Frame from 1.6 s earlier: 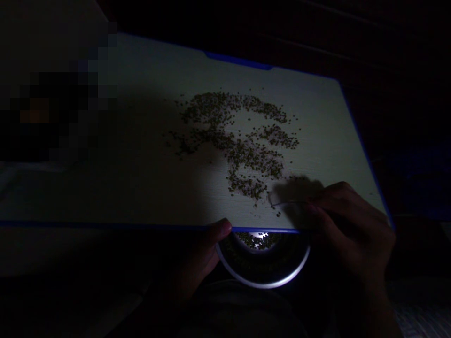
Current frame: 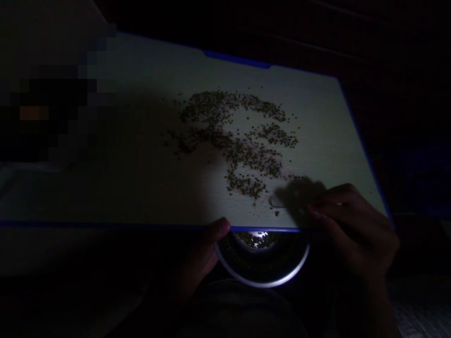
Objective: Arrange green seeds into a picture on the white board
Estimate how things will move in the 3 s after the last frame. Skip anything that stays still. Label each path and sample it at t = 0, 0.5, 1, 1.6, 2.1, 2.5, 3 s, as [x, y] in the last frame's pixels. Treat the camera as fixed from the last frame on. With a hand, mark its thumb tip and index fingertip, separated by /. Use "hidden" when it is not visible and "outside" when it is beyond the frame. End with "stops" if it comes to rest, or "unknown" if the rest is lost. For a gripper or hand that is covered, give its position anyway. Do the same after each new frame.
small thin spoon: [290, 207] [287, 210] [293, 213] [295, 205] [291, 211] [291, 216] [289, 225]
right hand: [312, 214]/[308, 213] [317, 219]/[303, 215] [327, 219]/[313, 217] [317, 211]/[315, 209] [318, 219]/[309, 216] [320, 220]/[311, 218] [319, 227]/[310, 223]

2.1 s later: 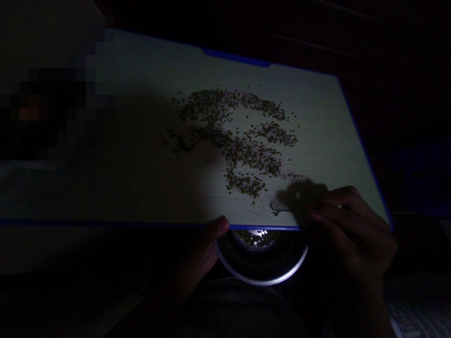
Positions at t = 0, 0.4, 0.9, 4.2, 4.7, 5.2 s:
small thin spoon: [290, 209] [290, 215] [288, 223] [286, 171] [270, 145] [267, 172]
left hand: [218, 218]/[223, 201] [220, 219]/[226, 199] [219, 219]/[219, 198] [218, 224]/[214, 207] [221, 222]/[220, 203] [222, 222]/[222, 208]
right hand: [317, 218]/[308, 215] [319, 218]/[310, 216] [317, 225]/[309, 222] [304, 178]/[300, 176] [290, 155]/[279, 148] [285, 182]/[271, 176]

